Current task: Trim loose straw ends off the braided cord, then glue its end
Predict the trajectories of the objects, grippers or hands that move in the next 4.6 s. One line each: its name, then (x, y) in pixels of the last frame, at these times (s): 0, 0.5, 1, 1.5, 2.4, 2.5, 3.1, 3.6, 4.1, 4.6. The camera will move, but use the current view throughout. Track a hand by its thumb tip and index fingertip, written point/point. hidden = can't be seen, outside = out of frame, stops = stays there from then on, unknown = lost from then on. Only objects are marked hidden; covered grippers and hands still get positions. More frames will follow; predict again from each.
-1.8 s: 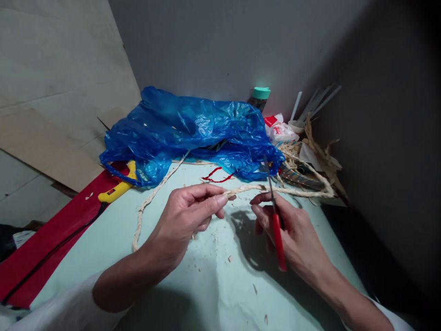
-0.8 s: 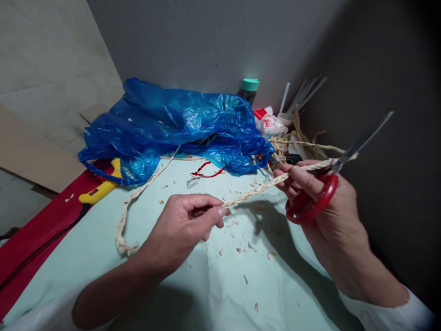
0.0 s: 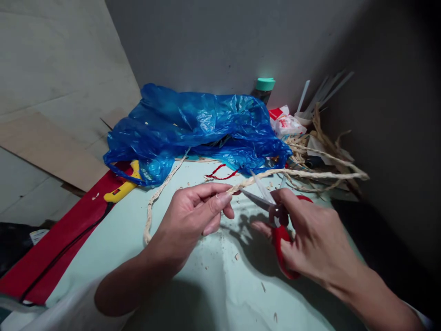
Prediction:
red-handled scissors: (277, 213) (270, 211) (296, 200) (307, 203) (272, 207) (275, 204) (271, 209) (269, 211) (300, 196) (321, 189)
braided straw cord: (248, 182) (239, 198) (252, 193) (243, 196) (247, 202) (245, 194) (241, 200) (258, 185) (260, 213) (261, 202)
left hand: (233, 193)/(240, 197) (237, 198)/(242, 215) (244, 202)/(247, 202) (228, 199)/(233, 198) (238, 205)/(238, 214) (234, 199)/(237, 204) (239, 200)/(247, 203) (246, 209)/(253, 225) (255, 218)/(254, 232) (247, 216)/(247, 219)
right hand: (258, 221)/(276, 217) (278, 215)/(277, 214) (265, 194)/(267, 199) (273, 200)/(277, 191) (272, 213)/(267, 209) (273, 210)/(269, 205) (272, 211)/(273, 191) (278, 212)/(274, 217) (268, 201)/(273, 195) (280, 191)/(283, 181)

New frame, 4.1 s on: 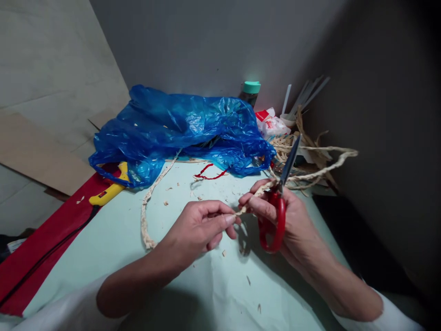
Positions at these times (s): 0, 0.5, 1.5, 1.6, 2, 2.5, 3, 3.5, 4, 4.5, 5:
red-handled scissors: (278, 192) (296, 185) (252, 209) (252, 210) (251, 214) (249, 208) (288, 191) (303, 187) (308, 187) (249, 211) (252, 209)
braided straw cord: (243, 210) (245, 199) (218, 201) (220, 201) (222, 200) (227, 195) (243, 208) (246, 203) (248, 204) (224, 199) (227, 201)
left hand: (238, 214)/(238, 228) (232, 213)/(233, 216) (221, 202)/(229, 205) (223, 202)/(233, 204) (222, 204)/(234, 199) (225, 202)/(236, 197) (239, 217)/(239, 224) (236, 215)/(235, 218) (227, 211)/(233, 222) (221, 205)/(231, 211) (224, 205)/(231, 223)
right hand: (250, 197)/(255, 192) (261, 188)/(265, 179) (242, 219)/(254, 212) (245, 218)/(254, 213) (255, 219)/(254, 218) (253, 219)/(248, 218) (255, 192)/(261, 195) (268, 183)/(275, 184) (274, 181)/(286, 186) (241, 222)/(251, 214) (251, 215)/(254, 207)

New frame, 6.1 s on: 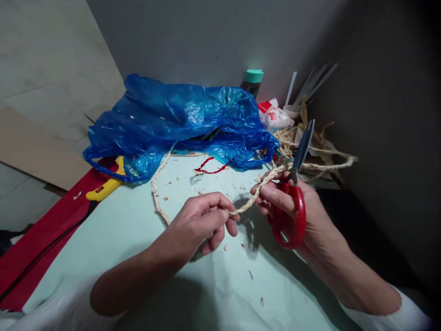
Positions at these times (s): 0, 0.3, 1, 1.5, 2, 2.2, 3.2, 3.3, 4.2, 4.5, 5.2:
red-handled scissors: (292, 180) (284, 190) (295, 178) (250, 211) (253, 206) (253, 208) (281, 194) (282, 194) (308, 182) (267, 207) (249, 214)
braided straw cord: (248, 204) (246, 205) (243, 195) (222, 196) (230, 191) (228, 195) (242, 195) (242, 207) (248, 197) (227, 197) (233, 193)
left hand: (234, 211)/(236, 220) (241, 215)/(244, 233) (235, 207)/(237, 211) (223, 204)/(229, 200) (229, 206)/(237, 194) (229, 208)/(237, 199) (238, 209)/(234, 218) (242, 216)/(237, 226) (233, 209)/(235, 208) (226, 203)/(226, 201) (227, 208)/(231, 208)
right hand: (258, 187)/(264, 187) (253, 196)/(259, 190) (266, 183)/(266, 177) (247, 218)/(249, 209) (267, 214)/(261, 205) (266, 216)/(260, 209) (254, 191)/(250, 185) (252, 192)/(256, 190) (275, 177)/(280, 176) (249, 220)/(266, 214) (260, 225)/(252, 220)

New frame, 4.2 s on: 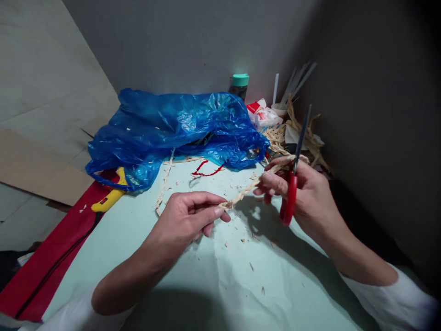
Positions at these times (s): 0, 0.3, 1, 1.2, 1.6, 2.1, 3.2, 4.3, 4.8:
red-handled scissors: (293, 176) (260, 202) (246, 211) (245, 210) (244, 208) (245, 206) (286, 181) (253, 203) (253, 200)
braided straw cord: (241, 195) (222, 196) (227, 192) (227, 192) (227, 189) (227, 187) (237, 202) (216, 197) (217, 195)
left hand: (228, 207)/(230, 205) (221, 202)/(221, 200) (222, 207)/(226, 206) (224, 207)/(226, 209) (222, 206)/(224, 213) (225, 203)/(225, 200) (227, 211)/(229, 199) (215, 201)/(221, 206) (217, 199)/(225, 190)
right hand: (263, 174)/(269, 172) (244, 216)/(260, 209) (257, 220)/(249, 216) (257, 220)/(250, 217) (249, 217)/(249, 213) (252, 213)/(246, 213) (253, 187)/(260, 182) (251, 210)/(258, 203) (258, 207)/(259, 201)

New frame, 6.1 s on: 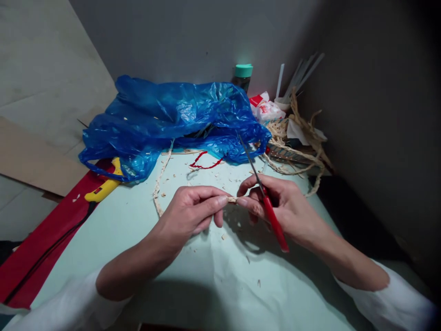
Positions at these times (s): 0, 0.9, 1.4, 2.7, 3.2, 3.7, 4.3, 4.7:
red-handled scissors: (265, 197) (256, 197) (253, 198) (267, 187) (273, 192) (301, 171) (321, 157) (321, 157)
braided straw cord: (233, 200) (216, 183) (221, 185) (231, 196) (233, 198) (236, 186) (239, 179) (244, 176)
left hand: (231, 197)/(236, 209) (217, 188)/(220, 185) (220, 192)/(226, 198) (234, 203)/(231, 204) (230, 199)/(227, 207) (215, 191)/(218, 196) (216, 191)/(216, 190) (213, 186)/(217, 197)
right hand: (233, 205)/(244, 201) (257, 207)/(263, 199) (256, 203)/(259, 198) (233, 198)/(243, 194) (237, 195)/(251, 191) (259, 179)/(272, 171) (278, 162)/(290, 155) (279, 160)/(289, 154)

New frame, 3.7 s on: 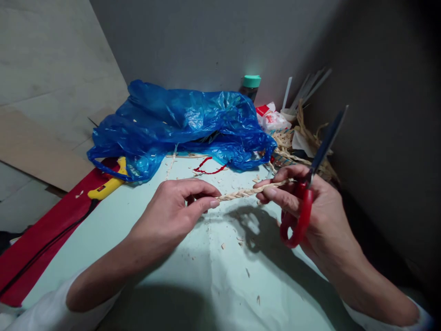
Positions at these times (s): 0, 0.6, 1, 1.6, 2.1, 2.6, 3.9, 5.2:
red-handled scissors: (307, 184) (329, 171) (328, 172) (312, 180) (309, 176) (298, 186) (263, 197) (283, 189)
braided straw cord: (239, 194) (243, 187) (248, 185) (247, 200) (249, 195) (233, 186) (232, 189) (242, 204)
left hand: (218, 198)/(221, 203) (220, 198)/(219, 197) (216, 193)/(220, 204) (225, 204)/(223, 224) (231, 204)/(230, 210) (219, 194)/(228, 197) (220, 196)/(231, 190) (236, 216)/(240, 207)
right hand: (263, 189)/(277, 182) (284, 174)/(296, 167) (285, 171)/(295, 166) (266, 185)/(282, 170) (276, 176)/(283, 170) (261, 194)/(278, 189) (258, 205)/(257, 206) (245, 202)/(258, 184)

